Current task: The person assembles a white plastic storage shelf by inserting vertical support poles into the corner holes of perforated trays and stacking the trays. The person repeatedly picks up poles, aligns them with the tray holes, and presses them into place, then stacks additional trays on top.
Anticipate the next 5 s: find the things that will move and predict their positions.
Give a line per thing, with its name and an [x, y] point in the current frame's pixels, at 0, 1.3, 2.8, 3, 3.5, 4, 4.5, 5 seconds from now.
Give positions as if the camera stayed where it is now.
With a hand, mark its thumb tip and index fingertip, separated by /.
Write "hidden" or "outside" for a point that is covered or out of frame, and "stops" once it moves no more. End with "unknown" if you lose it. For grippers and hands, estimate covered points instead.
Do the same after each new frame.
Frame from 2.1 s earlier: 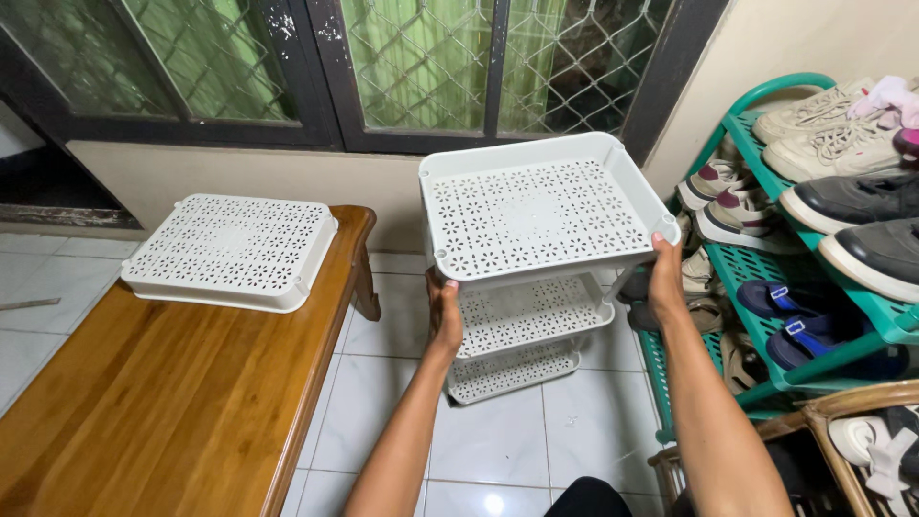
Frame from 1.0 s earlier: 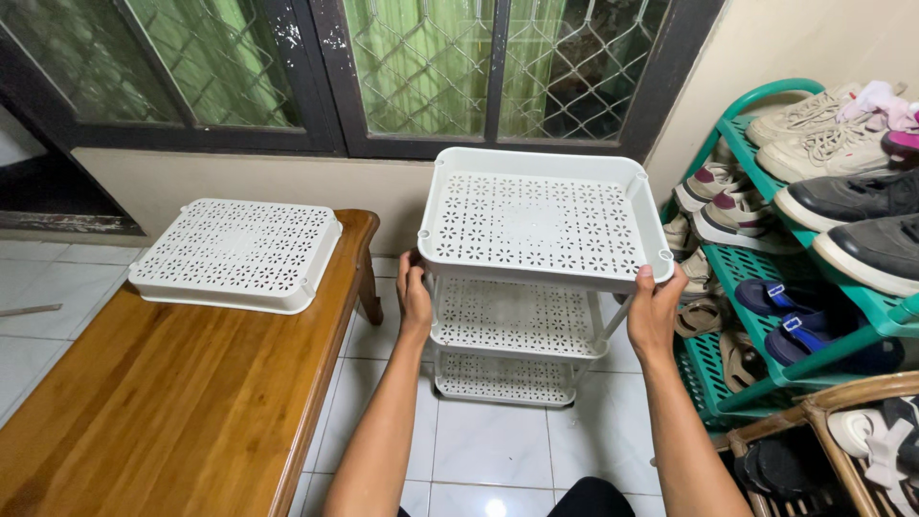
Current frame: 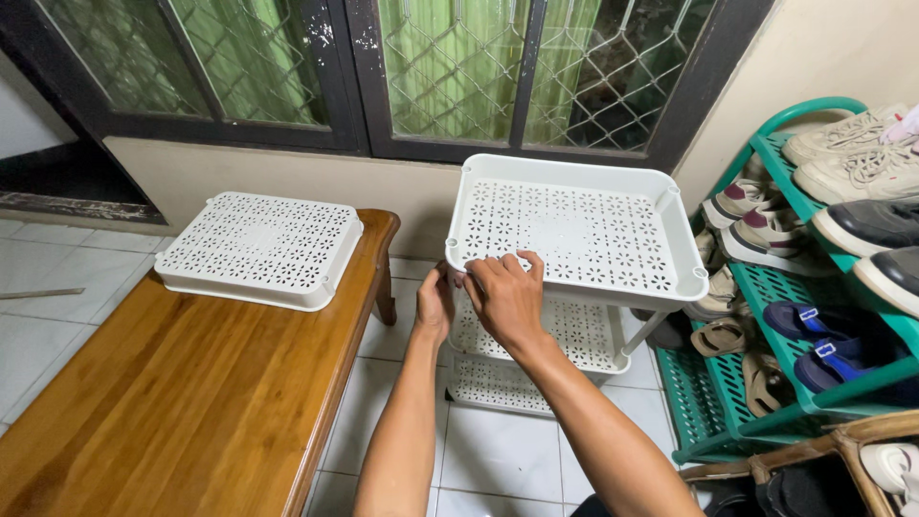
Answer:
left hand: [441, 267]/[455, 271] [442, 263]/[461, 271] [636, 312]/[666, 281] [655, 298]/[695, 279] [665, 298]/[703, 277] [675, 297]/[670, 290] stops
right hand: [465, 275]/[471, 274] [467, 264]/[477, 265] [683, 305]/[697, 289] [681, 300]/[689, 285] [675, 295]/[671, 283] stops

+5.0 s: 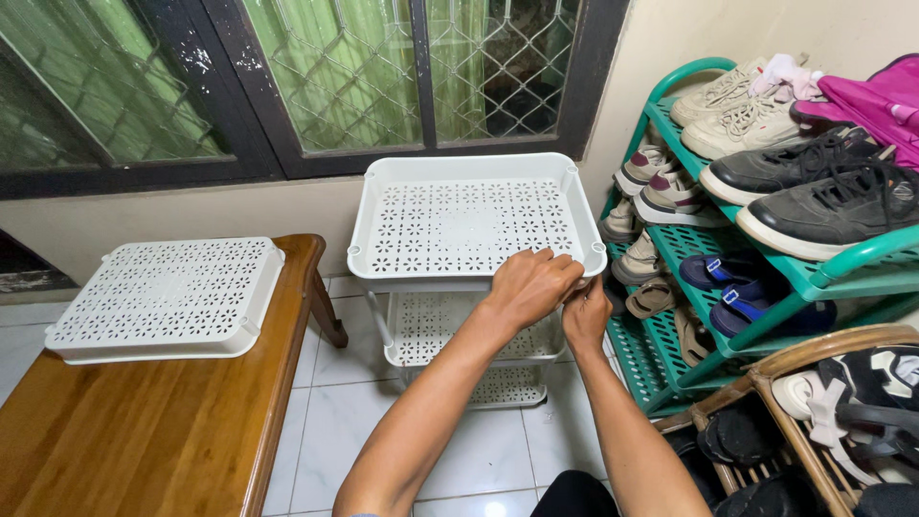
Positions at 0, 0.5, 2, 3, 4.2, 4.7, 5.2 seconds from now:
white perforated plastic tray: [472, 223] [473, 222] [477, 233] [487, 216] [486, 230] [491, 218] [477, 211]
left hand: [576, 281]/[565, 277] [575, 283]/[565, 278] [584, 291]/[570, 278] [374, 241]/[376, 236] [344, 259]/[354, 240] [452, 327]/[431, 281] [427, 312]/[430, 314]
right hand: [580, 277]/[584, 265] [585, 279]/[584, 262] [625, 266]/[609, 259] [613, 236]/[608, 215] [629, 243]/[612, 239] [630, 253]/[614, 243] [669, 254]/[615, 225]

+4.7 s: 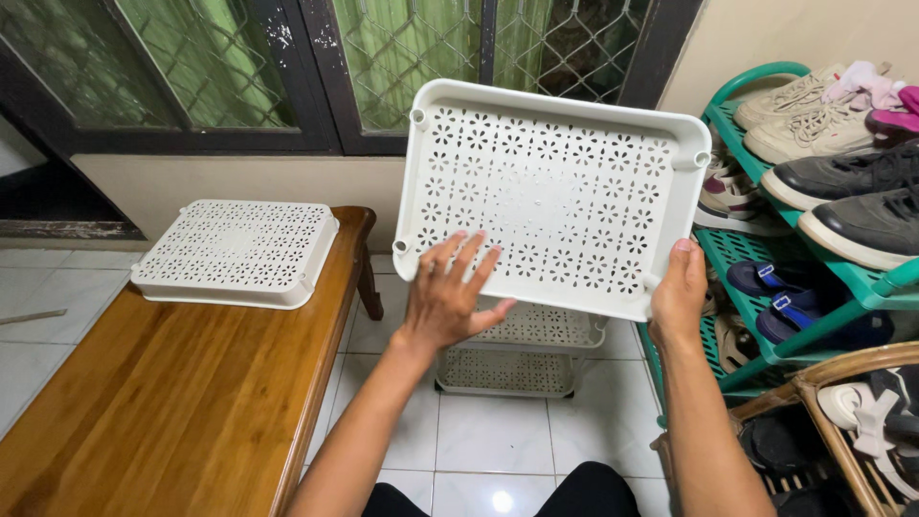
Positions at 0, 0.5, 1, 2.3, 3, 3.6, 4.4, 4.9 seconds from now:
white perforated plastic tray: [546, 201] [541, 188] [550, 112] [519, 221] [532, 229] [534, 271] [350, 249] [232, 230]
left hand: [504, 296]/[490, 250] [483, 279]/[487, 280] [475, 193]/[471, 180] [449, 229]/[447, 222] [412, 253]/[410, 231] [408, 304]/[392, 280] [192, 290]/[177, 276] [80, 261]/[47, 255]
right hand: [684, 246]/[667, 236] [728, 246]/[674, 216] [649, 233]/[625, 211] [613, 310]/[599, 294] [612, 337]/[614, 308] [666, 289]/[642, 278] [450, 304]/[464, 261] [304, 266]/[323, 225]

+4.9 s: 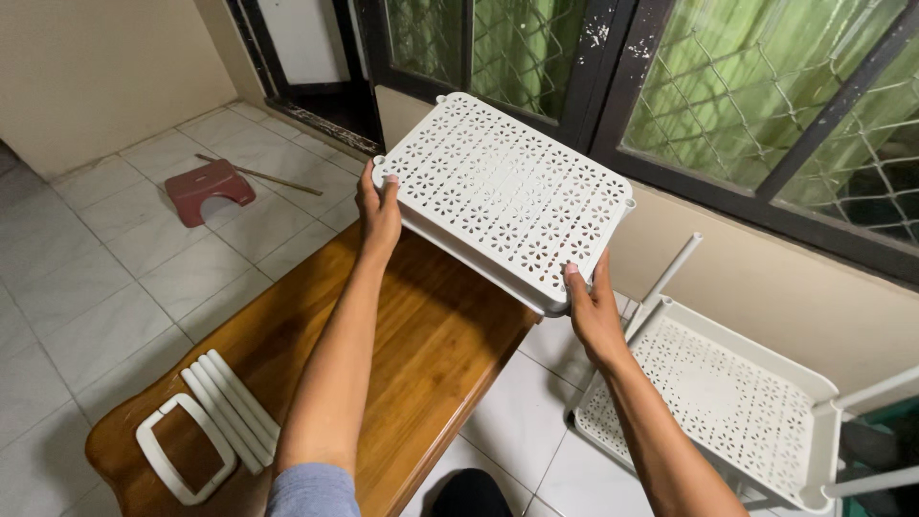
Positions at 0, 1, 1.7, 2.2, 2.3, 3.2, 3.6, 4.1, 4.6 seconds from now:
white perforated plastic tray: [500, 198] [476, 194] [475, 198] [471, 192] [477, 197] [494, 201] stops
left hand: [394, 178]/[373, 163] [409, 192]/[383, 179] [408, 194]/[382, 184] [467, 209]/[452, 192] [508, 224]/[497, 204] [648, 339]/[646, 327] [634, 349]/[631, 344] [636, 353]/[631, 349] [632, 354]/[625, 350]
right hand: [570, 267]/[597, 234] [516, 233]/[549, 219] [512, 231]/[547, 219] [555, 244]/[580, 214] [582, 250]/[604, 221] outside [891, 469]/[911, 467] stops

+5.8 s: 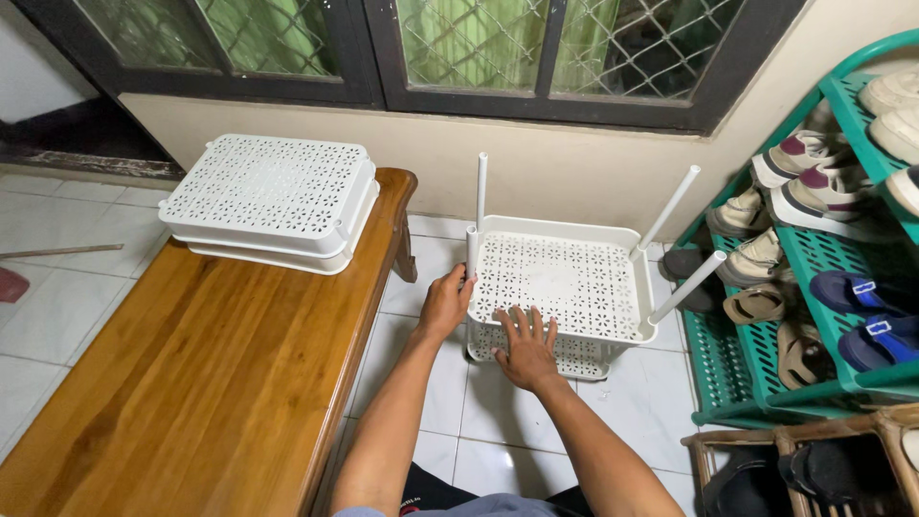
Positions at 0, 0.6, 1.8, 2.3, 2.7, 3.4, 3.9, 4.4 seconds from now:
white plastic support pole: [471, 264] [471, 263] [472, 265] [472, 269] [471, 269] [470, 269] [471, 256] [462, 242]
right hand: [493, 352]/[501, 313] [494, 361]/[501, 313] [494, 364]/[501, 312] [494, 363]/[501, 312] [494, 365]/[500, 312] [494, 365]/[500, 312] [493, 366]/[500, 313] [513, 312]/[508, 303]

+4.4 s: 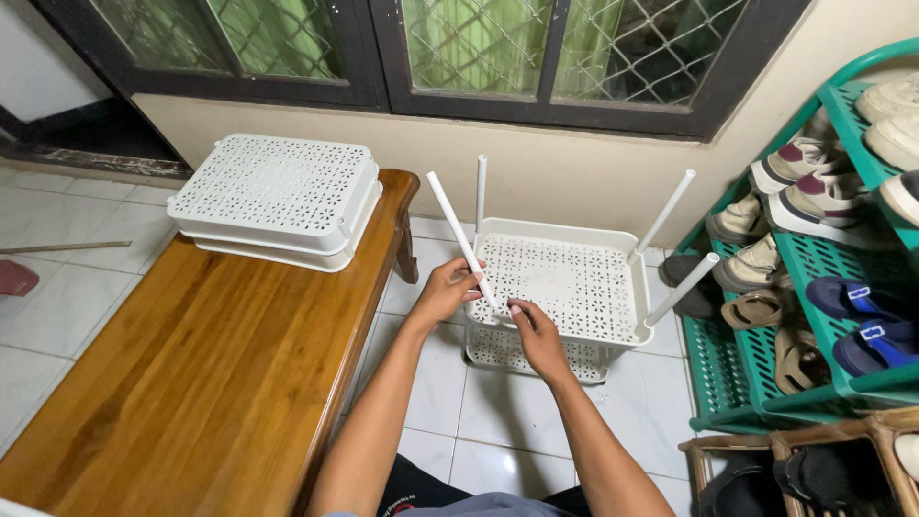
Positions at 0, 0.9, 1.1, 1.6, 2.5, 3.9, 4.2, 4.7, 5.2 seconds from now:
white plastic support pole: [462, 241] [529, 300] [536, 307] [516, 314] [354, 327] [71, 490] [59, 500] [67, 505] [67, 505]
left hand: [480, 277]/[484, 268] [475, 289]/[477, 275] [477, 306]/[478, 288] [461, 313]/[465, 293] [364, 327]/[356, 302] [117, 479]/[80, 466] [114, 486]/[76, 475] [104, 489]/[65, 478] [283, 384]/[275, 365]
right hand: [512, 311]/[507, 302] [601, 325]/[604, 311] [611, 324]/[617, 307] [591, 331]/[589, 316] [398, 375]/[389, 363] [153, 481]/[152, 469] [135, 496]/[127, 486] [162, 478]/[152, 465] [339, 345]/[338, 330]

